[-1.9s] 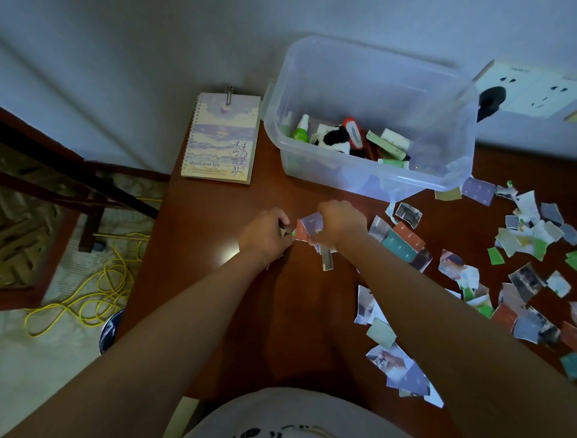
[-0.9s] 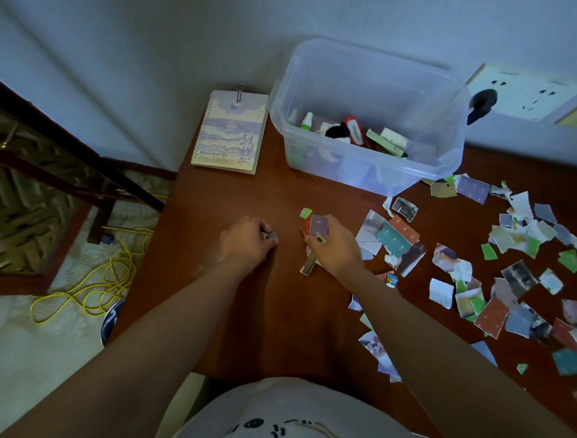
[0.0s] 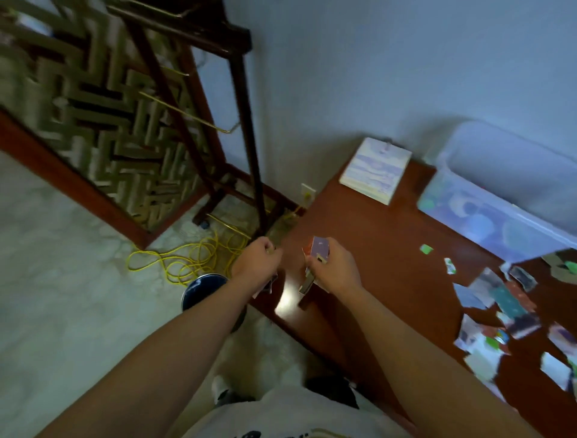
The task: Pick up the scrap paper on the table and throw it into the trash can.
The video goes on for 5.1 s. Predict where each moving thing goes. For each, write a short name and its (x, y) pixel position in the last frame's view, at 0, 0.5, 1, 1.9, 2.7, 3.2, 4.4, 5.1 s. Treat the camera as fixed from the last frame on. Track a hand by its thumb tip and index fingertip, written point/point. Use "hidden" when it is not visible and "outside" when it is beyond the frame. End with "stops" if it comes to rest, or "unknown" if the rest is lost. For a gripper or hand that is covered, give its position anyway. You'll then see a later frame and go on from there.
bunch of purple and red paper scraps: (317, 250) (164, 277) (201, 287) (204, 294) (167, 319) hidden hidden hidden
bunch of dark and white paper scraps: (268, 283) (110, 327) (166, 317) (196, 297) (160, 321) hidden hidden hidden
bunch of pale printed paper scraps: (476, 392) (476, 392) (476, 392) (476, 392) (476, 392) (476, 392) (487, 408) (477, 401)
bunch of purple, teal and red paper scraps: (500, 424) (500, 424) (500, 424) (500, 424) (500, 424) (500, 424) (507, 425) (486, 410)
left hand: (281, 246)/(273, 256) (131, 283)/(119, 296) (166, 292)/(166, 300) (190, 289)/(192, 291) (180, 277)/(183, 271) (316, 294)/(319, 286) (496, 414)/(506, 387) (488, 397)/(487, 382)
right hand: (308, 256)/(314, 250) (164, 285)/(176, 273) (197, 292)/(204, 290) (208, 295)/(210, 289) (203, 285)/(207, 270) (344, 311)/(350, 288) (505, 434)/(521, 399) (490, 417)/(496, 383)

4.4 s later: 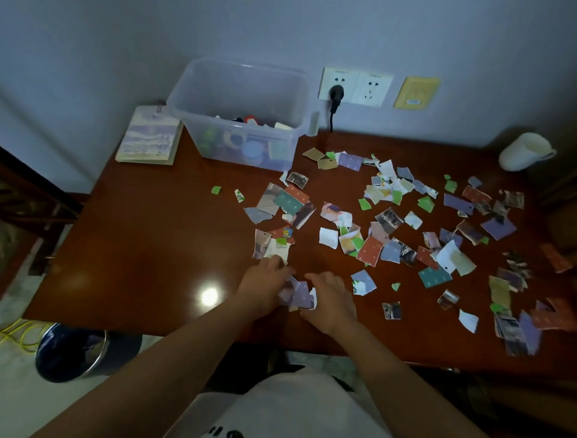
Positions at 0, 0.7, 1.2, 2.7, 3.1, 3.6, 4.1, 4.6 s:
bunch of pale printed paper scraps: (288, 292) (278, 290) (281, 287) (305, 274) (307, 278) (291, 271) (277, 265) (257, 233)
bunch of purple, teal and red paper scraps: (304, 295) (291, 293) (312, 282) (343, 292) (342, 298) (335, 285) (312, 275) (295, 227)
left hand: (288, 293)/(294, 268) (278, 283)/(276, 273) (275, 272)/(277, 275) (291, 269)/(301, 267) (304, 270)/(302, 283) (285, 263)/(285, 274) (277, 273)/(279, 257) (260, 240)/(258, 241)
right hand: (298, 303)/(307, 271) (291, 297)/(290, 269) (315, 279)/(317, 268) (335, 274)/(336, 273) (331, 305)/(333, 295) (324, 284)/(323, 284) (299, 266)/(298, 262) (288, 233)/(289, 229)

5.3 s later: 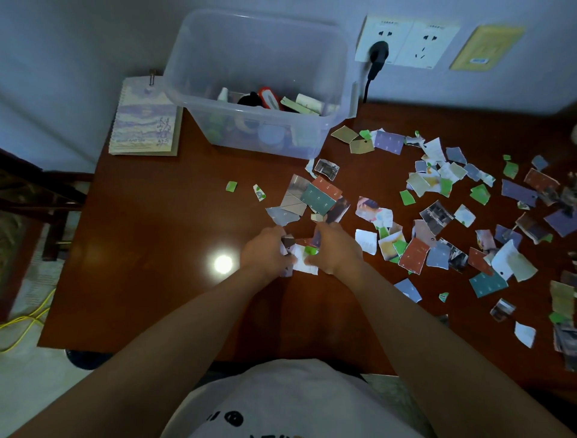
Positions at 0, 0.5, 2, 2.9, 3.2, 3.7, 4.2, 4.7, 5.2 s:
bunch of pale printed paper scraps: (287, 247) (282, 240) (287, 210) (256, 246) (203, 265) (35, 331) outside (100, 345) (117, 333)
bunch of purple, teal and red paper scraps: (314, 246) (308, 239) (313, 209) (296, 244) (248, 254) (77, 304) (3, 355) (109, 324) (125, 322)
left hand: (296, 255)/(287, 240) (287, 230)/(284, 234) (295, 212)/(281, 201) (262, 251)/(256, 252) (204, 274)/(201, 285) outside/(6, 356) outside (59, 338)/(70, 347) (75, 335)/(86, 332)
right hand: (305, 258)/(313, 238) (309, 239)/(310, 227) (307, 209)/(323, 199) (290, 244)/(296, 231) (237, 266)/(240, 260) (26, 338)/(25, 333) outside (77, 332)/(80, 329) (95, 335)/(103, 316)

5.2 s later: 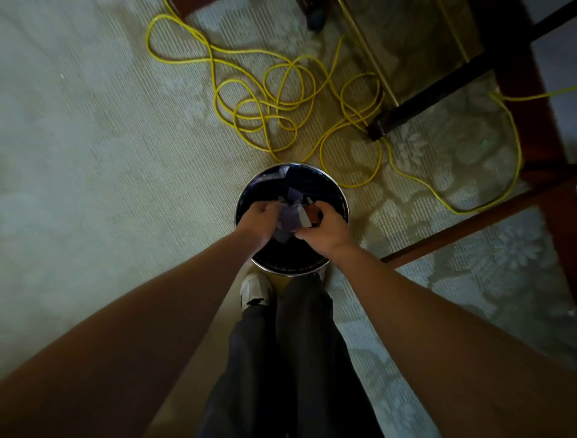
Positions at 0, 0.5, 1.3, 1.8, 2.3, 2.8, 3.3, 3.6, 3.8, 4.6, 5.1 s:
bunch of purple, teal and red paper scraps: (302, 217) (295, 227) (295, 227) hidden hidden hidden hidden hidden hidden hidden hidden
left hand: (277, 201)/(284, 207) (341, 304)/(320, 231) unknown
right hand: (293, 230)/(312, 203) (430, 344)/(453, 248) unknown

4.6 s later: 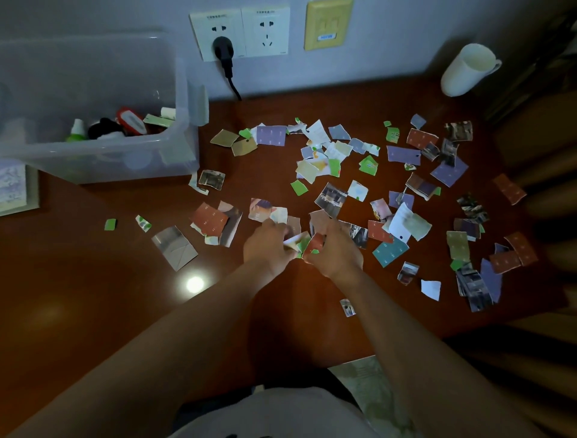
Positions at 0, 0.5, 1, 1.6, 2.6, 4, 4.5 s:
bunch of white, tan and teal paper scraps: (296, 242) (282, 236) (246, 236) (273, 256) (231, 235) (228, 235) (235, 242)
bunch of red, pink and green paper scraps: (315, 247) (298, 249) (295, 237) (294, 231) (282, 216) (254, 221) (253, 224)
left hand: (297, 246)/(292, 229) (278, 237)/(284, 235) (239, 211)/(254, 230) (282, 272)/(269, 243) (228, 218)/(229, 219) (230, 221)/(225, 208) (244, 228)/(246, 218)
right hand: (303, 255)/(321, 224) (302, 237)/(297, 227) (284, 214)/(278, 225) (277, 237)/(313, 220) (274, 216)/(282, 204) (255, 233)/(269, 212) (251, 226)/(246, 221)

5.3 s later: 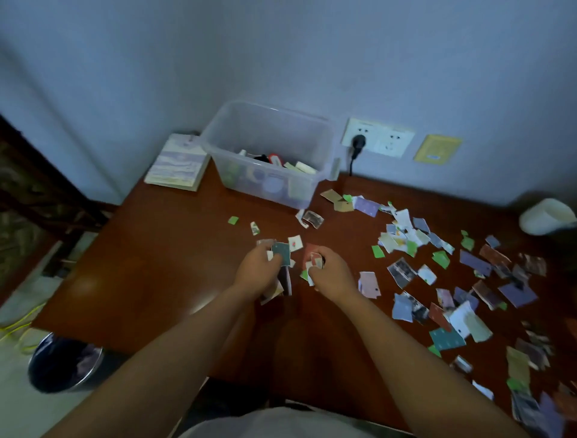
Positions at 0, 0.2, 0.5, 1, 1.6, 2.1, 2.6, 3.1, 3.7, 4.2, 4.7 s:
bunch of white, tan and teal paper scraps: (280, 265) (238, 268) (145, 276) outside outside (21, 361) (75, 360) (64, 352) (64, 365) (64, 365) hidden
bunch of red, pink and green paper scraps: (313, 264) (273, 260) (185, 261) outside outside (51, 336) (85, 343) (72, 345) (73, 360) (73, 360) hidden
left hand: (277, 252)/(279, 246) (232, 256)/(235, 252) (132, 264)/(136, 258) outside outside outside (65, 344)/(61, 350) (48, 346)/(49, 343) outside outside (48, 294)/(62, 277)
right hand: (313, 264)/(306, 254) (272, 265)/(260, 256) (184, 264)/(167, 258) outside outside (37, 338)/(30, 337) (70, 349)/(76, 340) (57, 349)/(66, 337) outside outside (90, 297)/(109, 272)

